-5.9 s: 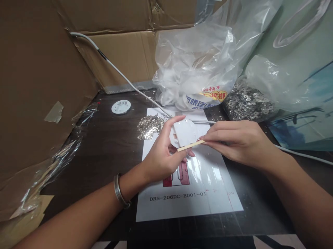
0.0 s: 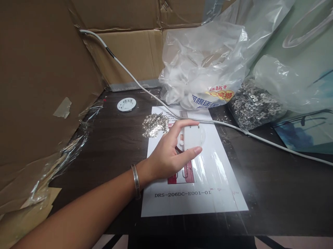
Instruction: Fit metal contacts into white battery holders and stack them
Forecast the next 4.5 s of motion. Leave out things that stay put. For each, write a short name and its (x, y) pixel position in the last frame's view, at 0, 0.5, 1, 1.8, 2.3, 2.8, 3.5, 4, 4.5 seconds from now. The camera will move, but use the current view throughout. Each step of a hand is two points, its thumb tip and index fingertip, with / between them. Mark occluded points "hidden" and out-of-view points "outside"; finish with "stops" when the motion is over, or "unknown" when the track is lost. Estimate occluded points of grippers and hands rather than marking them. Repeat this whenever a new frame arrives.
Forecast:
round white battery holder: (192, 137) (192, 138) (193, 138) (189, 135) (193, 135) (194, 134) (192, 132) (194, 130) (116, 95)
wooden stick: hidden hidden hidden (239, 143) (240, 140) (242, 130) (236, 140) (232, 129) (237, 121)
left hand: (200, 151)/(198, 127) (201, 150)/(199, 127) (200, 152)/(201, 126) (202, 152)/(192, 112) (195, 147)/(196, 116) (203, 152)/(194, 120) (191, 143)/(197, 116) (200, 145)/(198, 127) (123, 95)/(121, 84)

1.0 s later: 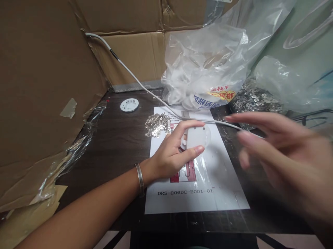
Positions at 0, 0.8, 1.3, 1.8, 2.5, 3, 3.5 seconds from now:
round white battery holder: (196, 138) (192, 134) (196, 134) (197, 134) (195, 132) (196, 129) (120, 96)
wooden stick: hidden (241, 142) (242, 140) (244, 129) (238, 140) (234, 129) (239, 121)
left hand: (203, 151)/(203, 126) (204, 151)/(195, 112) (197, 146)/(199, 116) (206, 151)/(196, 120) (193, 142)/(200, 116) (202, 144)/(201, 127) (127, 96)/(125, 85)

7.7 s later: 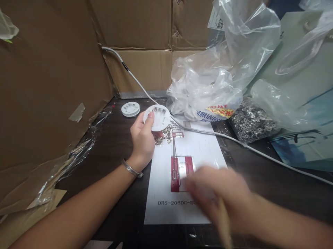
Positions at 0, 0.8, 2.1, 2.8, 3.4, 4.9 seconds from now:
round white battery holder: (157, 118) (156, 118) (186, 137) (182, 142) (185, 144) (185, 147)
wooden stick: hidden (176, 130) (242, 137) (241, 139) (230, 137) (226, 137)
small metal contact: hidden hidden (202, 139) (201, 138) (198, 141) (195, 143)
left hand: (155, 112)/(158, 117) (153, 112)/(156, 116) (185, 137)/(187, 126) (191, 140)/(189, 139) (191, 142)/(192, 133) (193, 144)/(193, 137)

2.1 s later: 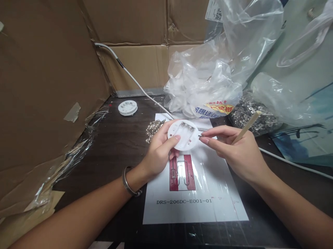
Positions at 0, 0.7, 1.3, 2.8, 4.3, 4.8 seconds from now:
round white battery holder: (183, 135) (180, 140) (183, 143) (183, 146) (180, 147) (180, 148)
wooden stick: (241, 133) (241, 136) (229, 134) (225, 134) (236, 134) (229, 139)
small metal contact: (200, 136) (199, 136) (196, 138) (193, 141) (190, 140) (190, 141)
left hand: (183, 135)/(185, 123) (188, 138)/(187, 137) (189, 140)/(190, 131) (191, 142)/(191, 135) (194, 145)/(188, 140) (193, 146)/(188, 140)
right hand: (200, 138)/(201, 135) (200, 138)/(201, 133) (195, 142)/(202, 147) (194, 145)/(198, 146) (220, 125)/(211, 139) (202, 138)/(201, 142)

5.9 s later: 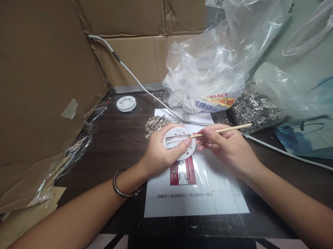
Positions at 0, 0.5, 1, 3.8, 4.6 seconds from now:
round white battery holder: (180, 143) (179, 143) (178, 143) (182, 143) (185, 139)
wooden stick: (221, 131) (220, 131) (221, 131) (328, 54) (291, 73)
left hand: (191, 141)/(186, 135) (191, 142)/(187, 135) (192, 139)/(186, 137) (189, 136)/(185, 132) (191, 136)/(192, 130)
right hand: (203, 129)/(199, 133) (204, 128)/(198, 133) (202, 131)/(198, 134) (300, 81)/(293, 78) (287, 89)/(275, 92)

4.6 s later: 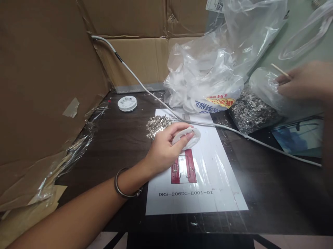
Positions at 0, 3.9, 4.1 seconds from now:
round white battery holder: (186, 138) (192, 145) (192, 146)
wooden stick: (287, 76) (220, 140) (221, 140)
right hand: (284, 91)/(272, 94) (194, 149)/(197, 154) (195, 151)/(197, 156)

